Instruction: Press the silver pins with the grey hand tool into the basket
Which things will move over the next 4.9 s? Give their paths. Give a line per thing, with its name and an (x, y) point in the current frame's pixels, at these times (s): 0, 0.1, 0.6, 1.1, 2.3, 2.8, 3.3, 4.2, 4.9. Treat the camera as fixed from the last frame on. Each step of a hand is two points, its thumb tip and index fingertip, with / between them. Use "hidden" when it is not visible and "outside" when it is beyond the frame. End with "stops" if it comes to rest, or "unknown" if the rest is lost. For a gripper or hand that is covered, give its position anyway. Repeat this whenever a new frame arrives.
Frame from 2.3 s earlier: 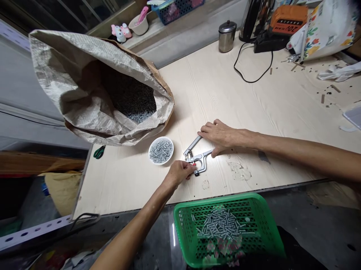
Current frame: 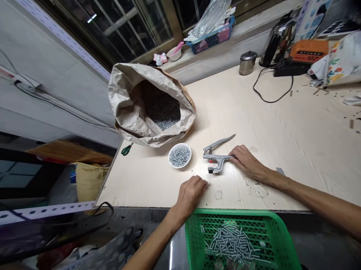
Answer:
grey hand press tool: (217, 157) (216, 158) (215, 159) (214, 165) (213, 165) (215, 169) (218, 168) (215, 164) (215, 166)
silver pin: hidden hidden hidden (203, 169) (209, 175) (209, 177) (205, 181) (219, 262) (256, 236)
left hand: (207, 186)/(207, 188) (212, 205)/(214, 203) (182, 157)/(182, 156) (202, 170)/(204, 168) (208, 172)/(207, 176) (210, 175)/(208, 180) (204, 182)/(205, 183) (223, 259)/(221, 269) (256, 231)/(256, 238)
right hand: (230, 157)/(229, 160) (229, 158)/(228, 160) (228, 159)/(227, 161) (226, 163)/(226, 166) (224, 165)/(222, 163) (226, 166)/(227, 171) (227, 170)/(226, 168) (224, 164)/(224, 162) (224, 165)/(225, 167)

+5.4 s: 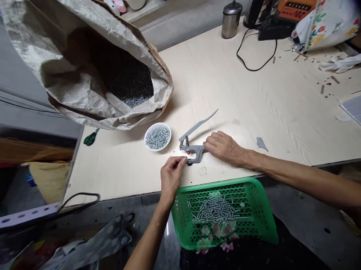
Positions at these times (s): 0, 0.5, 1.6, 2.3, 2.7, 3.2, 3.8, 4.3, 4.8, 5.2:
grey hand press tool: (195, 148) (194, 149) (195, 151) (197, 149) (203, 148) (203, 150) (191, 154) (198, 132) (194, 137) (194, 138)
left hand: (186, 158)/(187, 160) (189, 157)/(189, 160) (193, 163)/(190, 167) (198, 156)/(194, 146) (205, 151)/(203, 138) (206, 149)/(203, 142) (171, 164)/(172, 169) (189, 157)/(190, 152) (192, 189)/(194, 181) (159, 145)/(157, 147)
right hand: (207, 145)/(208, 149) (207, 144)/(208, 148) (206, 155)/(195, 131) (205, 151)/(204, 141) (213, 150)/(209, 140) (211, 147)/(206, 141) (203, 150)/(205, 153) (211, 132)/(211, 135) (208, 137)/(208, 139) (207, 138)/(207, 140)

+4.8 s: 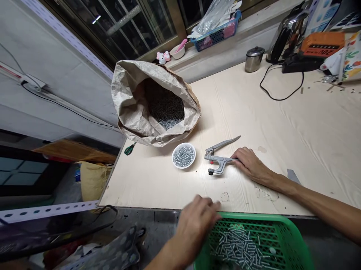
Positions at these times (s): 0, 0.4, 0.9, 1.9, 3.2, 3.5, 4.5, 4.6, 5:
grey hand press tool: (219, 158) (219, 159) (217, 163) (217, 169) (225, 166) (228, 164) (213, 172) stops
silver pin: hidden hidden (202, 171) (212, 180) hidden hidden hidden hidden hidden
left hand: (217, 212)/(219, 204) (185, 161)/(183, 163) (201, 168)/(200, 170) (216, 180)/(209, 187) (227, 171)/(225, 153) (229, 165)/(227, 168) (211, 186)/(213, 186) (211, 190)/(214, 189) (211, 199)/(217, 195)
right hand: (233, 160)/(232, 162) (232, 161)/(232, 163) (232, 162)/(231, 165) (228, 169)/(229, 167) (236, 171)/(232, 160) (233, 160)/(235, 166) (227, 168)/(224, 168) (225, 169)/(224, 170) (225, 170)/(223, 171)

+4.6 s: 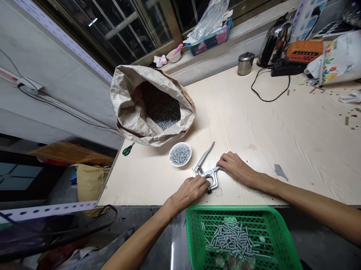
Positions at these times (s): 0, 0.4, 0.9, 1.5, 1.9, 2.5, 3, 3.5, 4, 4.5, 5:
grey hand press tool: (208, 172) (207, 169) (207, 169) (207, 170) (206, 166) (206, 169) (206, 169) (207, 169) (206, 169) (213, 168) (216, 164)
left hand: (205, 186)/(208, 185) (205, 194)/(210, 189) (180, 155)/(180, 157) (202, 174)/(200, 180) (218, 185)/(223, 183) (199, 174)/(200, 177) (206, 176)/(201, 183) (209, 179)/(202, 186) (207, 178)/(199, 187) (216, 171)/(215, 152) (219, 165)/(215, 167)
right hand: (219, 166)/(218, 167) (218, 167)/(217, 168) (218, 167)/(217, 169) (218, 166)/(221, 170) (217, 155)/(213, 154) (216, 170)/(219, 167) (218, 166)/(221, 169) (220, 173)/(211, 153) (220, 170)/(214, 156) (223, 173)/(216, 158) (220, 162)/(223, 163)

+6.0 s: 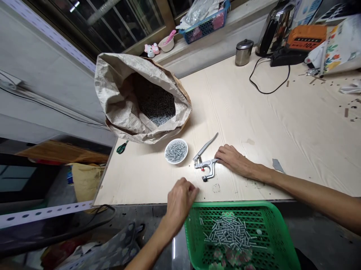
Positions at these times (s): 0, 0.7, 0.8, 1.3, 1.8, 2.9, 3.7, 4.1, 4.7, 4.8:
grey hand press tool: (207, 163) (205, 160) (204, 160) (206, 164) (205, 163) (206, 165) (207, 167) (208, 166) (214, 166) (214, 165)
left hand: (196, 189)/(196, 195) (235, 182)/(228, 162) (222, 174)/(220, 161) (174, 148)/(174, 149) (173, 149)/(174, 150) (204, 172)/(202, 177) (209, 176)/(204, 180) (210, 176)/(204, 180) (218, 169)/(216, 150) (217, 168)/(215, 153)
right hand: (216, 159)/(216, 161) (211, 139)/(211, 144) (210, 139)/(211, 144) (209, 144)/(207, 143) (214, 155)/(216, 158) (217, 162)/(218, 165) (217, 167)/(216, 162) (219, 169)/(209, 149) (222, 170)/(217, 156) (225, 169)/(221, 156)

